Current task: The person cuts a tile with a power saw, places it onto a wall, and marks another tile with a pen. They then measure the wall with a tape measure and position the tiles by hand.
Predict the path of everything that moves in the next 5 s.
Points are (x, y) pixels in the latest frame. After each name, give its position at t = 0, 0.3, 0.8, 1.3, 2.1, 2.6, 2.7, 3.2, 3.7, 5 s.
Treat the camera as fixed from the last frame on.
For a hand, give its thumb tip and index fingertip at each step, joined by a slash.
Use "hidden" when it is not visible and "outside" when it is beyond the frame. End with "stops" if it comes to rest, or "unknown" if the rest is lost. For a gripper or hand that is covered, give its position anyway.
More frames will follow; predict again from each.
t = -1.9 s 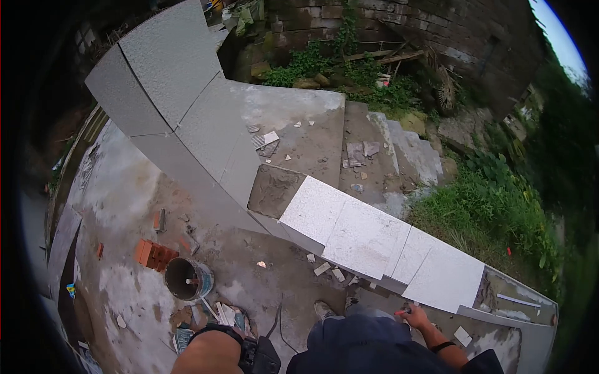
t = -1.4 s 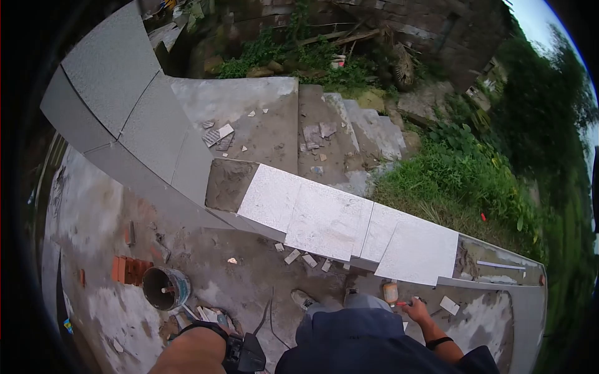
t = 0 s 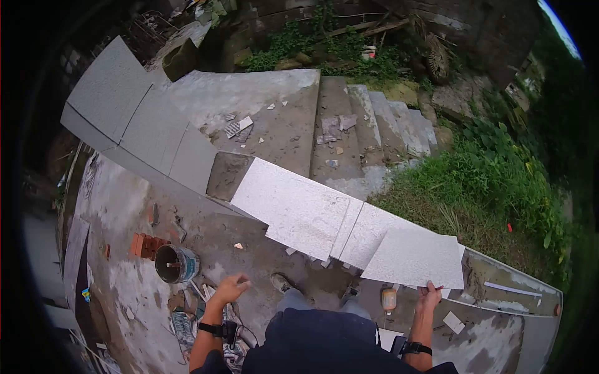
white speckled tile: (416, 259) (377, 241) (211, 222) (224, 199) (233, 173) (230, 173) stops
red marker pen: (434, 289) (435, 278) (232, 195) (264, 173) (284, 160) (278, 164) (280, 164) (279, 163) hidden (275, 169)
left hand: (249, 284)/(246, 279) (226, 248)/(228, 243) (185, 227)/(197, 222) (191, 216)/(196, 211) (216, 194)/(216, 194) (213, 195)/(214, 196) stops
right hand: (429, 282)/(433, 281) (422, 269)/(427, 261) (217, 193)/(227, 192) (299, 177)/(307, 177) (276, 156)/(281, 160) (272, 160)/(275, 163) (273, 161)/(276, 163) (273, 161)/(275, 163) (271, 162)/(271, 168) (273, 166)/(279, 167)

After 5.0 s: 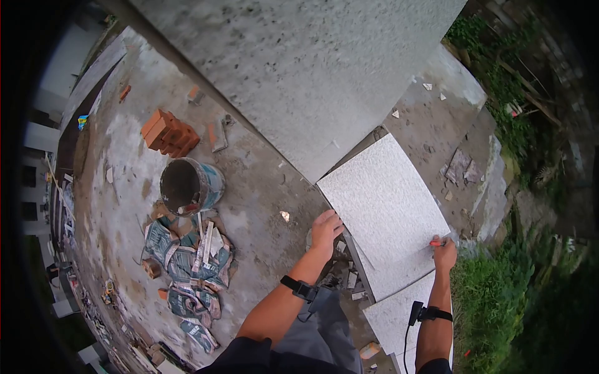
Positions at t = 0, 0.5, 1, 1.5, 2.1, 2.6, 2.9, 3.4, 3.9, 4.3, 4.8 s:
red marker pen: (437, 243) (424, 193) stops
right hand: (439, 237)/(443, 246) (411, 193)/(426, 182) stops

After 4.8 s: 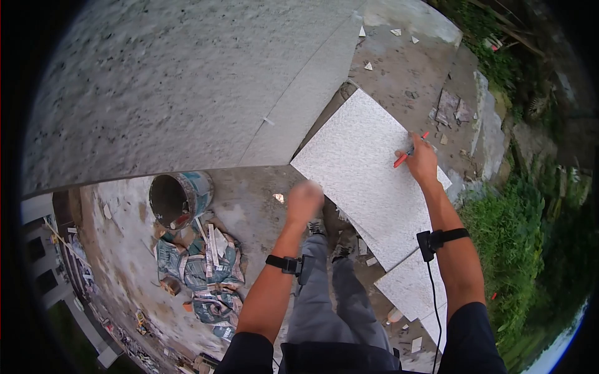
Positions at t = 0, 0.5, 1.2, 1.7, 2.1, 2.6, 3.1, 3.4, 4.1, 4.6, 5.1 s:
white speckled tile: (365, 164) (366, 163) (365, 161) (366, 163) (366, 163) (367, 161) (367, 163) (376, 159) (376, 171) (379, 171) (378, 165)
red marker pen: (410, 151) (410, 151) (410, 151) (410, 152) (410, 152) (411, 153) (411, 153) (418, 201) (403, 238) (415, 225) (446, 186)
left hand: (320, 186)/(320, 194) (320, 186)/(320, 194) (320, 187)/(320, 194) (320, 187)/(320, 194) (319, 186)/(320, 194) (319, 187)/(319, 194) (319, 184)/(319, 193) (300, 198)/(298, 205) (306, 178)/(303, 190) (303, 179)/(300, 189) (303, 175)/(300, 185)
right hand: (399, 153)/(413, 133) (399, 154)/(413, 133) (399, 154)/(413, 134) (399, 154)/(414, 134) (399, 154)/(414, 135) (398, 154)/(414, 134) (401, 152)/(416, 133) (406, 199)/(424, 177) (391, 236)/(409, 219) (405, 223)/(422, 207) (436, 183)/(453, 171)

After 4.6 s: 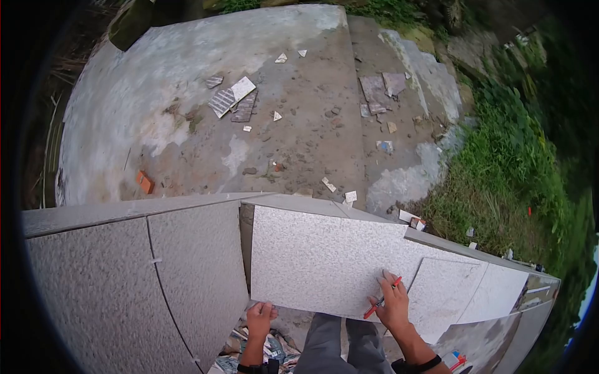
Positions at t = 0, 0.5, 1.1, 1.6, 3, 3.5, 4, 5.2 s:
red marker pen: (381, 299) (397, 242) (398, 242) (398, 242) (466, 345) (485, 353) (516, 333) (560, 317)
left hand: (268, 303)/(273, 309) (266, 301)/(270, 308) (266, 301)/(271, 308) (266, 301)/(271, 309) (327, 363)/(322, 366) outside outside outside/(507, 373)
right hand: (372, 301)/(379, 280) (386, 244)/(398, 221) (387, 244)/(399, 221) (387, 244)/(400, 222) (466, 343)/(465, 345) (482, 357)/(482, 355) (514, 338)/(514, 336) (562, 316)/(564, 318)

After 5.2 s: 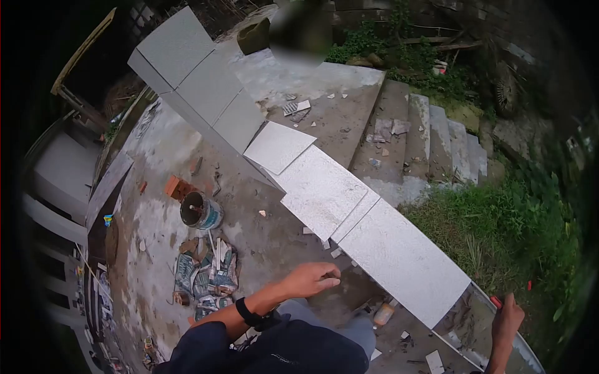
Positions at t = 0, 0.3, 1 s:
red marker pen: (496, 302) (242, 293) (235, 234)
tape measure: hidden (237, 283) (209, 222)
left hand: (337, 283)/(337, 274) (230, 287)/(242, 278) (170, 195)/(174, 198)
right hand: (503, 305)/(506, 307) (241, 296)/(243, 286) (234, 238)/(237, 235)

